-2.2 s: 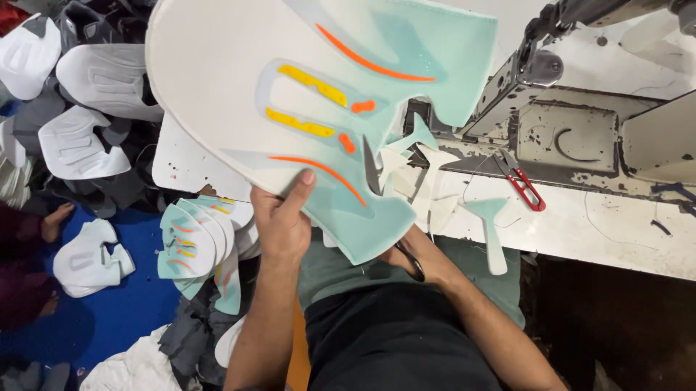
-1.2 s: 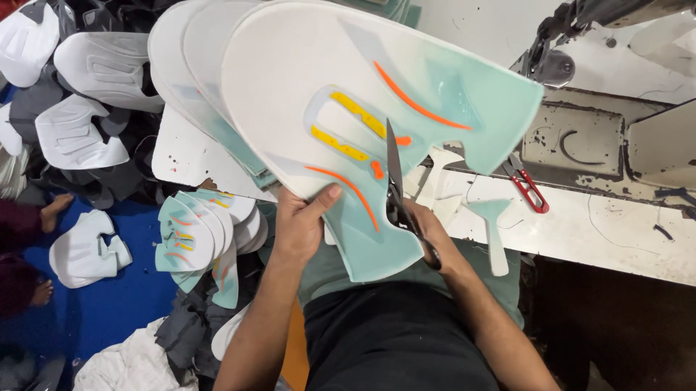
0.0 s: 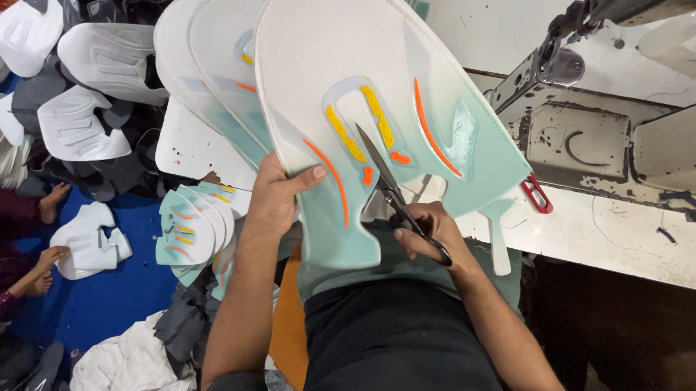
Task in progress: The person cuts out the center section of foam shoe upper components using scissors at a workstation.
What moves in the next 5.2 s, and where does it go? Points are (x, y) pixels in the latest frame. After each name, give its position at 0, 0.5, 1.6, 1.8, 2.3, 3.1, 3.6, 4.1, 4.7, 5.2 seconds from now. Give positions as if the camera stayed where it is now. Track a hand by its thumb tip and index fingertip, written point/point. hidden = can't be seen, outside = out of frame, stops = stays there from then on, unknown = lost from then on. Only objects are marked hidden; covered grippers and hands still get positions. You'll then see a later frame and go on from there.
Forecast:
black-handled scissors: (394, 198) (385, 197) (391, 199) (388, 195) (388, 197) (370, 178) (357, 158) (359, 148) (364, 157) (379, 148)
white and mint foam shoe upper: (368, 130) (365, 130) (380, 146) (374, 143) (375, 162) (355, 175) (375, 169) (392, 142) (401, 144) (389, 113)
left hand: (322, 171)/(325, 150) (320, 150)/(299, 131) (337, 168)/(320, 149) (324, 145)/(309, 128) (337, 155)/(319, 125) (297, 160)/(293, 134) (301, 184)/(302, 166) (324, 193)/(312, 162) (322, 191)/(314, 162) (348, 200)/(339, 165)
right hand: (398, 235)/(403, 240) (385, 238)/(381, 243) (386, 235)/(385, 235) (384, 228)/(389, 233) (380, 229)/(378, 233) (378, 232)/(375, 216) (372, 240)/(369, 221) (371, 234)/(366, 237) (374, 235)/(373, 233) (388, 229)/(387, 205)

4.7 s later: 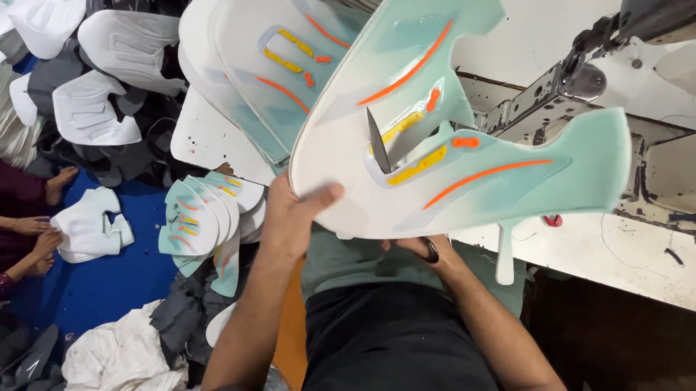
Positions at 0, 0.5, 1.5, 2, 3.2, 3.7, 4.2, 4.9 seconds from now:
black-handled scissors: (382, 157) (392, 150) (397, 162) (405, 173) (409, 176) (394, 170) (411, 174) (428, 173)
white and mint foam shoe upper: (424, 147) (414, 115) (396, 148) (411, 163) (404, 195) (396, 161) (75, 146) (213, 204)
white and mint foam shoe upper: (288, 56) (288, 56) (288, 56) (288, 56) (288, 56) (288, 56) (288, 56) (337, 45)
left hand: (342, 188)/(334, 159) (366, 199)/(359, 163) (357, 172)/(360, 155) (365, 182)/(365, 164) (353, 188)/(354, 166) (345, 173)/(343, 151) (98, 193)/(83, 196) (292, 101)/(235, 80)
right hand: (387, 236)/(385, 234) (397, 231)/(397, 208) (402, 230)/(400, 211) (406, 216)/(399, 195) (416, 221)/(418, 193) (414, 223)/(422, 192) (398, 200)/(403, 216) (418, 196)/(417, 217)

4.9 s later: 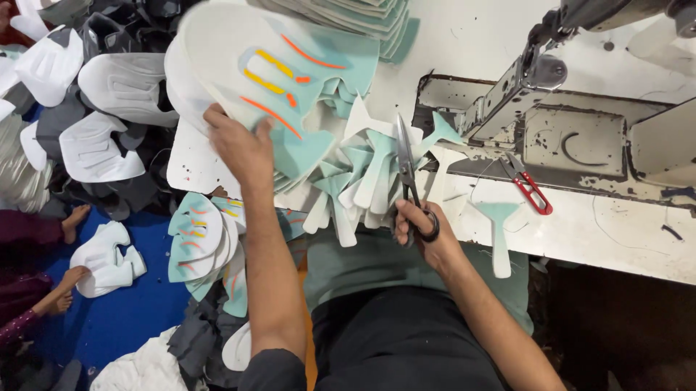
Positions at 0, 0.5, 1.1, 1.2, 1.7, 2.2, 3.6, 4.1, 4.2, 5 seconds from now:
black-handled scissors: (408, 179) (399, 239) (394, 178) (402, 183) (407, 192) (399, 197) (390, 207) stops
white and mint foam shoe upper: (277, 76) (301, 103) (342, 115) (357, 122) (370, 134) (367, 128) (370, 154) (369, 163) (368, 164) (362, 184)
left hand: (272, 124)/(215, 112) (298, 171)/(277, 145) (332, 179)/(321, 156) (339, 183)/(332, 162) (348, 188)/(346, 169) (318, 161)/(297, 128) (331, 161)/(314, 133) (336, 173)/(322, 151) (337, 173)/(322, 151) (333, 163)/(325, 138)
right hand: (400, 203)/(403, 222) (382, 254)/(367, 230) (391, 238)/(394, 228) (397, 240)/(394, 236) (396, 225)/(400, 221) (408, 241)/(408, 240) (384, 242)/(377, 232) (384, 240)/(389, 244) (385, 241)/(386, 239) (380, 241)/(376, 235)

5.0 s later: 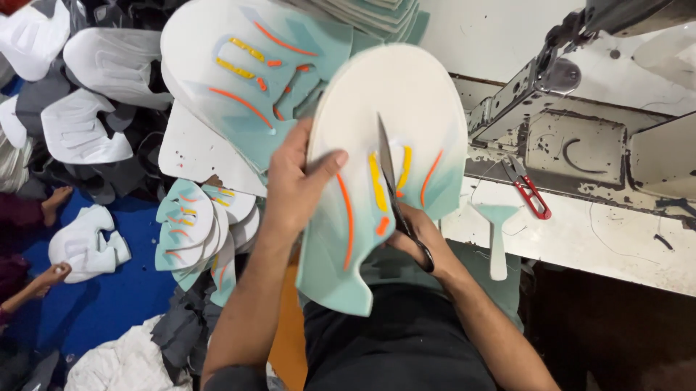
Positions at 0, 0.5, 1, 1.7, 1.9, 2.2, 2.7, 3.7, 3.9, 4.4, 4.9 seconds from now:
black-handled scissors: (394, 198) (380, 168) (362, 149) (367, 164) (366, 158) (372, 161) (370, 158) (381, 148) (391, 157) (393, 162) (400, 166)
white and mint foam shoe upper: (383, 174) (379, 179) (392, 156) (399, 178) (404, 159) (411, 162) (402, 150) (372, 114) (379, 123) (381, 139) (395, 161)
left hand: (344, 150)/(336, 124) (337, 170)/(328, 146) (327, 185)/(322, 166) (320, 174)/(308, 150) (322, 178)/(309, 157) (326, 186)/(317, 166) (311, 169)/(295, 139) (330, 167)/(333, 148) (348, 177)/(340, 159) (352, 189)/(349, 168) (347, 177)/(345, 154)
right hand: (385, 233)/(380, 227) (380, 230)/(376, 214) (374, 239)/(366, 218) (373, 238)/(362, 234) (373, 240)/(360, 237) (373, 240)/(362, 240) (377, 239)/(374, 236) (394, 235)/(385, 227) (392, 233)/(391, 207) (389, 235)/(393, 202) (398, 229)/(403, 197)

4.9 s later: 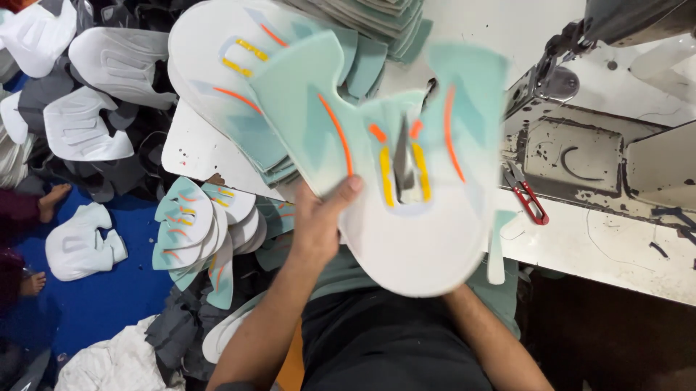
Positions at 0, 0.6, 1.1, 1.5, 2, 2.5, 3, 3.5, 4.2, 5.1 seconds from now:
black-handled scissors: (401, 172) (405, 186) (406, 182) (402, 187) (365, 176) (404, 181) (407, 184) (395, 208) (393, 183) (405, 195)
white and mint foam shoe upper: (400, 165) (410, 183) (402, 196) (399, 208) (371, 157) (94, 198) (194, 212) stops
white and mint foam shoe upper: (239, 63) (239, 63) (239, 63) (239, 63) (239, 63) (239, 63) (272, 62) (367, 55) (367, 102) (388, 128)
left hand: (352, 180)/(350, 158) (366, 192)/(365, 176) (354, 189)/(353, 171) (349, 189)/(349, 162) (315, 174)/(300, 146) (96, 230)/(93, 255) (265, 111)/(200, 105) (304, 151)/(285, 122) (344, 182)/(340, 160) (346, 177)/(346, 163)
right hand: (399, 233)/(404, 202) (399, 227)/(405, 191) (417, 230)/(420, 206) (407, 222)/(411, 195) (404, 217)/(409, 192) (393, 209)/(396, 222) (397, 213)/(401, 225) (381, 233)/(381, 232) (390, 234)/(393, 225) (404, 232)/(402, 228)

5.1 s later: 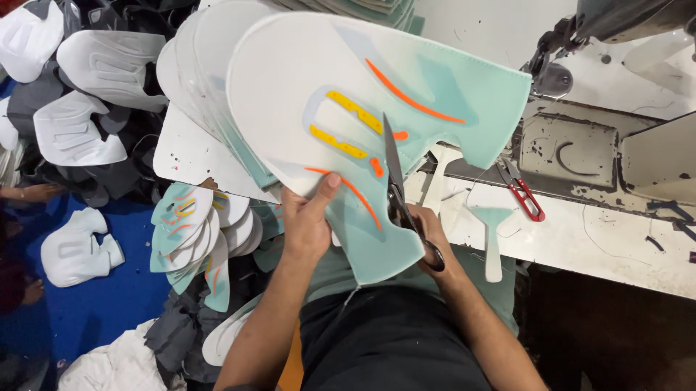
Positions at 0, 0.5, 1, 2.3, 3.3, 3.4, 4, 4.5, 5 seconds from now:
black-handled scissors: (397, 195) (393, 204) (393, 205) (390, 204) (387, 201) (389, 201) (389, 202) (384, 204) (384, 201)
white and mint foam shoe upper: (361, 133) (360, 133) (373, 140) (377, 146) (369, 146) (376, 155) (372, 162) (362, 180) (362, 191)
left hand: (335, 179)/(335, 165) (317, 164)/(314, 148) (329, 167)/(325, 150) (336, 166)/(315, 136) (333, 169)/(311, 144) (340, 174)/(320, 150) (339, 186)/(322, 151) (324, 160)/(311, 132) (327, 167)/(318, 143)
right hand: (396, 233)/(394, 229) (396, 243)/(402, 245) (397, 250)/(393, 240) (384, 243)/(375, 233) (383, 236)/(385, 238) (382, 236)/(386, 239) (385, 240)/(385, 241) (376, 242)/(372, 234) (371, 243)/(367, 223)

